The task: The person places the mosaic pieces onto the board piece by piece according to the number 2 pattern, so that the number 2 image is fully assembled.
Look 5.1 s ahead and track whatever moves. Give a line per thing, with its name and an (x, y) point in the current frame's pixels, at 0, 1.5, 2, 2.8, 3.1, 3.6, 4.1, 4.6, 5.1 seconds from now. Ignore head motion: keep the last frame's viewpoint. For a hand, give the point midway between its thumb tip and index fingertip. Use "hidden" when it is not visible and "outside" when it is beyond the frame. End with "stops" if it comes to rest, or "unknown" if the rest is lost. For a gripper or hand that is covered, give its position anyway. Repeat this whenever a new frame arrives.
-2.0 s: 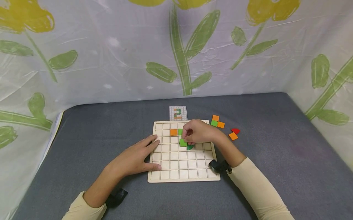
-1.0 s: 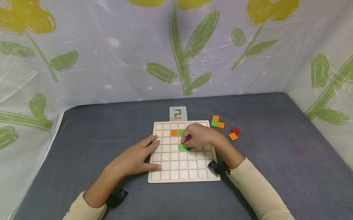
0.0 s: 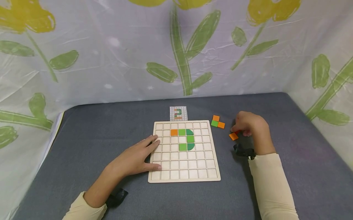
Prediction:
red quarter-circle tile: hidden (227, 125) (216, 128) (197, 132) (192, 135) (186, 139) (178, 145) (175, 148) (174, 149)
right hand: (232, 130) (225, 124) (215, 125) (195, 130) (191, 132) (184, 137) (177, 142) (173, 145) (174, 150)

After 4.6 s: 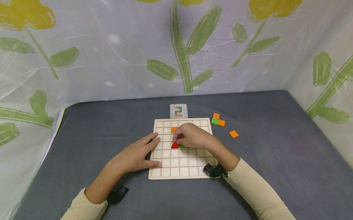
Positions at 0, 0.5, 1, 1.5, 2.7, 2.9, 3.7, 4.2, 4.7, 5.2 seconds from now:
light green square tile: (215, 121) (215, 121) (215, 121) (215, 121) (213, 122) (213, 122) (203, 128) (196, 133) (188, 137) (180, 144)
right hand: (173, 142) (174, 148) (193, 129) (214, 120) (211, 121) (212, 121) (202, 125) (195, 130) (187, 135) (179, 142)

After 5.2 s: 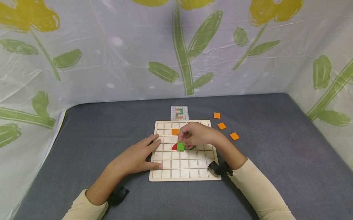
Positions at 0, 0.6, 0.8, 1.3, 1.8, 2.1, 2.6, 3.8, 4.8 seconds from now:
light green square tile: (181, 146) (175, 150) (175, 151) (175, 154) stops
orange square tile: (217, 116) (217, 116) (217, 116) (217, 116) (217, 116) (216, 115) (216, 118) (208, 130) (178, 164)
right hand: (179, 143) (174, 147) (173, 147) (174, 152) (185, 149) (209, 117) (214, 119) (207, 131) (181, 161)

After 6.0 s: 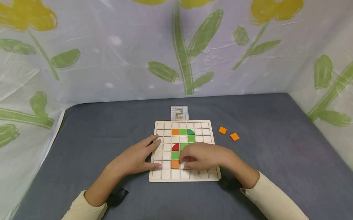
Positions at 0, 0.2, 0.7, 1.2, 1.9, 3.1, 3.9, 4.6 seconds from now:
orange square tile: (223, 130) (223, 130) (222, 130) (222, 132) (208, 143) (188, 164) (184, 164) (184, 164)
right hand: (183, 162) (207, 145) (221, 134) (222, 134) (209, 145) (190, 164) (189, 167) (235, 138)

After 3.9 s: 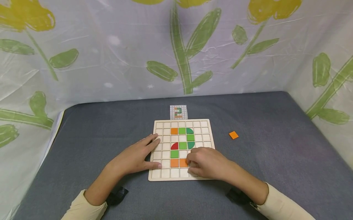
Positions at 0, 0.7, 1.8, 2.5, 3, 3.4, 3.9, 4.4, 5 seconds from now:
orange square tile: (233, 135) (234, 136) (227, 137) (220, 141) (218, 142) (219, 144) (214, 147) (203, 158) hidden
right hand: (189, 165) (233, 136) (227, 139) (220, 143) (218, 144) (219, 145) (214, 149) (206, 159) unknown

